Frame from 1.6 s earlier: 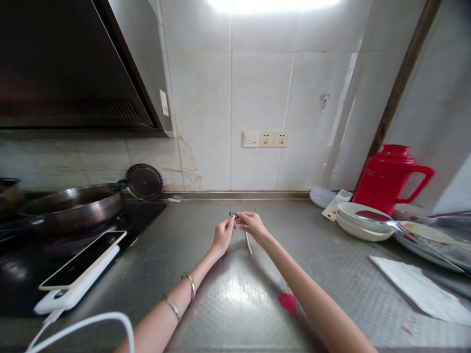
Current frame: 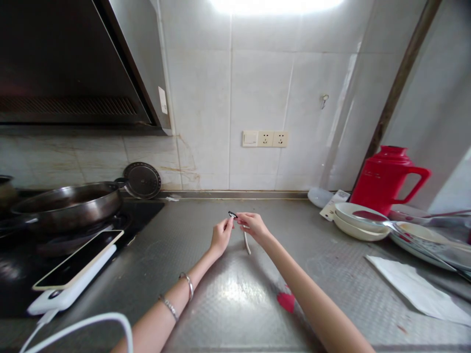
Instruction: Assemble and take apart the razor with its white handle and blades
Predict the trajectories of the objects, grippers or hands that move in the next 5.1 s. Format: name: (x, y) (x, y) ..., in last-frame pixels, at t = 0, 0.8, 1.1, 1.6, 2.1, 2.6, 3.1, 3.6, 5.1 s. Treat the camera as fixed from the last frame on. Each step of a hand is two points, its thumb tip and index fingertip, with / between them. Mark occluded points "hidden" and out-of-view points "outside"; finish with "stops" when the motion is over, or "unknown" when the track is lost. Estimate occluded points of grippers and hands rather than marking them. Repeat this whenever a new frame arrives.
razor blade cartridge: (233, 214) (237, 217) (237, 216) (236, 217) (242, 213) (235, 216) (227, 219) stops
white toothbrush: (247, 241) (247, 241) (247, 241) (247, 241) (247, 241) (247, 241) (247, 241) (246, 233) (254, 218)
left hand: (232, 219)/(234, 229) (236, 223)/(237, 234) (235, 223)/(236, 233) (236, 224)/(237, 234) (234, 223)/(235, 234) (222, 215)/(226, 227) (226, 217)/(229, 228) (227, 219)/(229, 230) (240, 227)/(234, 229)
right hand: (237, 214)/(235, 216) (241, 218)/(239, 220) (241, 218)/(238, 220) (240, 217)/(238, 220) (246, 215)/(243, 217) (231, 217)/(229, 218) (237, 215)/(234, 211) (246, 236)/(246, 235) (261, 220)/(256, 220)

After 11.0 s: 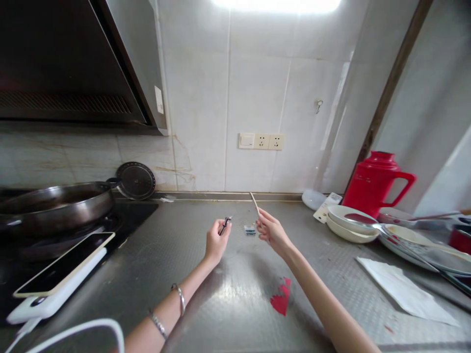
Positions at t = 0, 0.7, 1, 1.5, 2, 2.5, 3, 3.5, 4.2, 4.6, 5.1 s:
black and silver razor handle: (224, 226) (226, 221) (227, 221) (228, 221) (229, 224) (229, 223) (229, 222) (231, 224) (228, 231) (232, 236) (234, 238)
white toothbrush: (258, 210) (246, 232) (243, 236) (245, 230) (246, 224) (245, 234) (242, 237) (246, 233) (265, 210) (253, 221) (251, 225)
left hand: (230, 224)/(228, 227) (227, 225)/(230, 225) (229, 226)/(232, 226) (229, 226)/(231, 225) (231, 227)/(233, 226) (231, 227)/(234, 226) (233, 227)/(234, 226) (235, 228)/(235, 226) (231, 225)/(231, 225) (236, 228)/(238, 231) (238, 229)/(241, 232)
right hand: (259, 216)/(255, 208) (245, 240)/(244, 229) (244, 241)/(243, 230) (245, 238)/(244, 227) (246, 235)/(246, 224) (246, 241)/(246, 230) (242, 241)/(243, 230) (243, 241)/(245, 230) (269, 211)/(264, 225) (257, 220)/(261, 236) (255, 223)/(256, 239)

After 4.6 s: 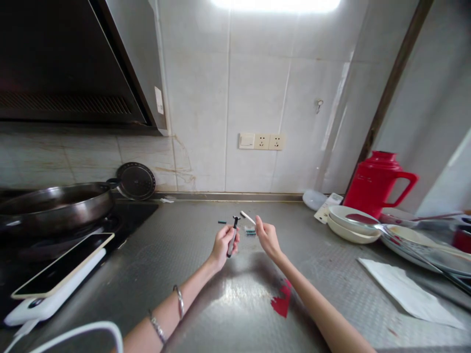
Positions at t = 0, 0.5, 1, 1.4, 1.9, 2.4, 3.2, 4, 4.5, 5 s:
black and silver razor handle: (233, 236) (234, 238) (234, 238) (233, 234) (230, 235) (232, 240) (232, 239) (231, 237) (229, 228) (231, 226)
white toothbrush: (253, 222) (252, 225) (253, 227) (256, 225) (248, 219) (246, 224) (247, 225) (251, 219) (241, 235) (239, 232)
right hand: (257, 220)/(261, 237) (255, 223)/(257, 240) (257, 224)/(261, 239) (260, 223)/(263, 238) (253, 223)/(248, 219) (250, 225)/(245, 223) (251, 226)/(246, 223) (255, 224)/(251, 218) (244, 239)/(239, 237) (240, 241)/(236, 243)

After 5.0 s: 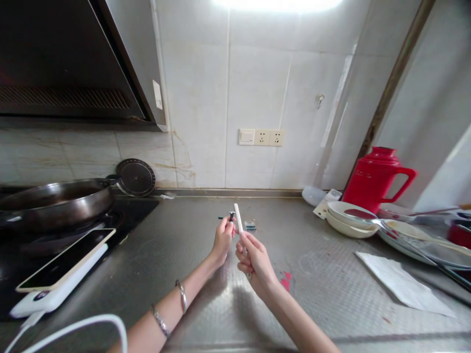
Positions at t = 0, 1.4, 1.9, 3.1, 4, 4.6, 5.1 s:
black and silver razor handle: (231, 222) (227, 224) (222, 219) (226, 225) (228, 227) (228, 226) (231, 230)
razor blade cartridge: (250, 227) (250, 227) (250, 227) (250, 227) (250, 227) (249, 225) (247, 216)
left hand: (234, 223)/(237, 221) (231, 220)/(232, 220) (224, 216)/(226, 214) (229, 221)/(232, 220) (232, 223)/(233, 222) stops
right hand: (240, 235)/(236, 238) (236, 237)/(233, 239) (254, 215)/(254, 219) (246, 228)/(250, 235) (253, 226)/(251, 228) (254, 225)/(252, 228) (251, 217)/(248, 220)

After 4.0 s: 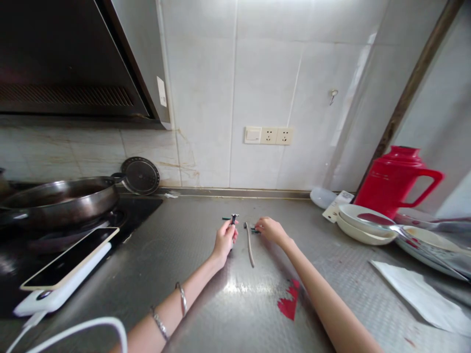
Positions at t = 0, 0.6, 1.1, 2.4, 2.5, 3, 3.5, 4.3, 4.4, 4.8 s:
razor blade cartridge: (255, 228) (254, 227) (253, 219) (242, 219) (242, 219) (241, 219) (241, 219) (235, 212) (233, 209) (230, 210)
left hand: (236, 225)/(238, 224) (236, 225)/(238, 224) (239, 225)/(238, 222) (246, 233)/(244, 229) (246, 233)/(244, 228) (247, 233)/(246, 231) (248, 232)/(247, 233) (237, 219)/(237, 220) (233, 217)/(236, 219) (232, 218)/(238, 221)
right hand: (258, 228)/(256, 230) (259, 227)/(257, 230) (256, 219)/(253, 222) (247, 220)/(245, 219) (246, 220)/(245, 219) (247, 219)/(245, 219) (248, 218)/(245, 218) (247, 215)/(245, 220) (242, 221)/(242, 229) (229, 234)/(237, 244)

